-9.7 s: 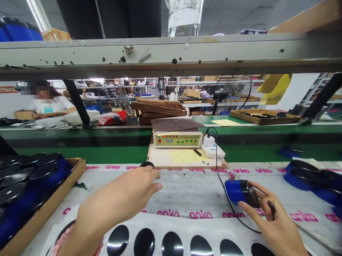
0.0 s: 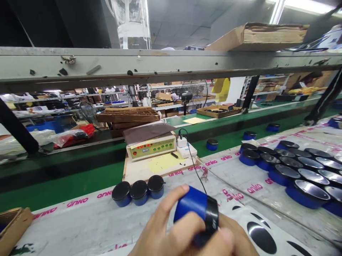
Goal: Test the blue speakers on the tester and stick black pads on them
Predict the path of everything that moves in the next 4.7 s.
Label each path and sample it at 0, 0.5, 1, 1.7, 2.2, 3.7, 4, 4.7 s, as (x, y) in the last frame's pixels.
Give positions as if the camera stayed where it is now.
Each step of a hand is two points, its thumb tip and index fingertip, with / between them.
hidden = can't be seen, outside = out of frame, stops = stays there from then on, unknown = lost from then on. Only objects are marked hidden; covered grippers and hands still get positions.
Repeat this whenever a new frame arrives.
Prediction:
blue speaker with black top: (197, 212) (181, 197) (172, 188) (172, 179) stops
blue speaker with black top: (212, 144) (212, 144) (212, 144) (195, 183) (184, 197) (191, 201) (196, 198) (193, 174)
blue speaker with black top: (249, 157) (249, 157) (249, 157) (249, 157) (249, 157) (249, 157) (249, 157) (227, 157)
black test cable with plug: (200, 178) (199, 181) (198, 169) (197, 155) hidden (202, 177) (204, 172) (208, 164)
right hand: (209, 219)/(191, 211) (211, 229)/(192, 219) unknown

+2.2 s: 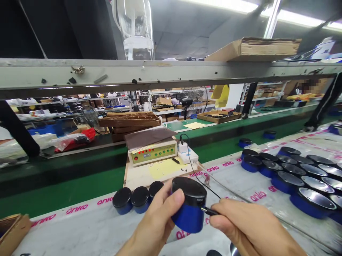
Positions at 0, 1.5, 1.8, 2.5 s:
blue speaker with black top: (188, 204) (195, 209) (200, 206) (196, 181)
blue speaker with black top: (251, 164) (251, 164) (251, 164) (229, 164)
black test cable with plug: hidden (205, 183) (207, 178) (210, 170)
left hand: (183, 186)/(191, 181) (209, 232)/(193, 200) (199, 215)/(193, 182) (199, 176)/(199, 168)

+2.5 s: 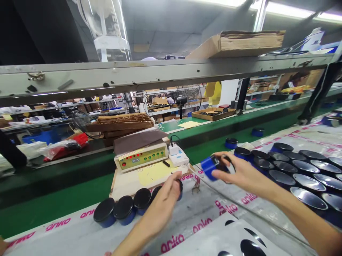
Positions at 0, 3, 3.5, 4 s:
blue speaker with black top: (215, 167) (112, 241) (108, 239) (108, 239)
blue speaker with black top: (242, 154) (242, 154) (183, 222) (145, 235)
black test cable with plug: (197, 174) (217, 174) (182, 170) hidden
left hand: (180, 184)/(183, 174) (108, 253)/(120, 221) (157, 190)/(179, 189) (137, 199)/(166, 198)
right hand: (214, 171)/(215, 161) (233, 153)/(238, 153) (195, 218)/(185, 180) unknown

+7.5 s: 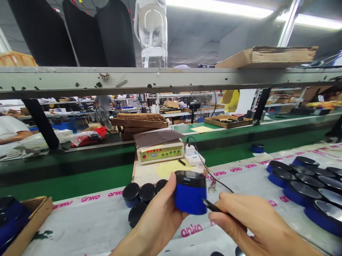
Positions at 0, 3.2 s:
blue speaker with black top: (282, 178) (187, 202)
left hand: (174, 171)/(195, 173) (180, 176)/(203, 186)
right hand: (214, 215)/(219, 224) (242, 210)/(227, 204)

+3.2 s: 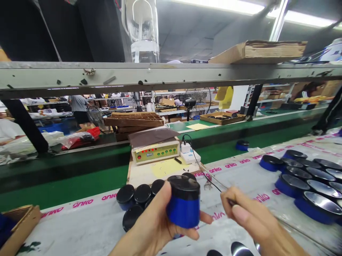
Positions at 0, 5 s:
left hand: (173, 177)/(197, 186) (198, 232)/(199, 192)

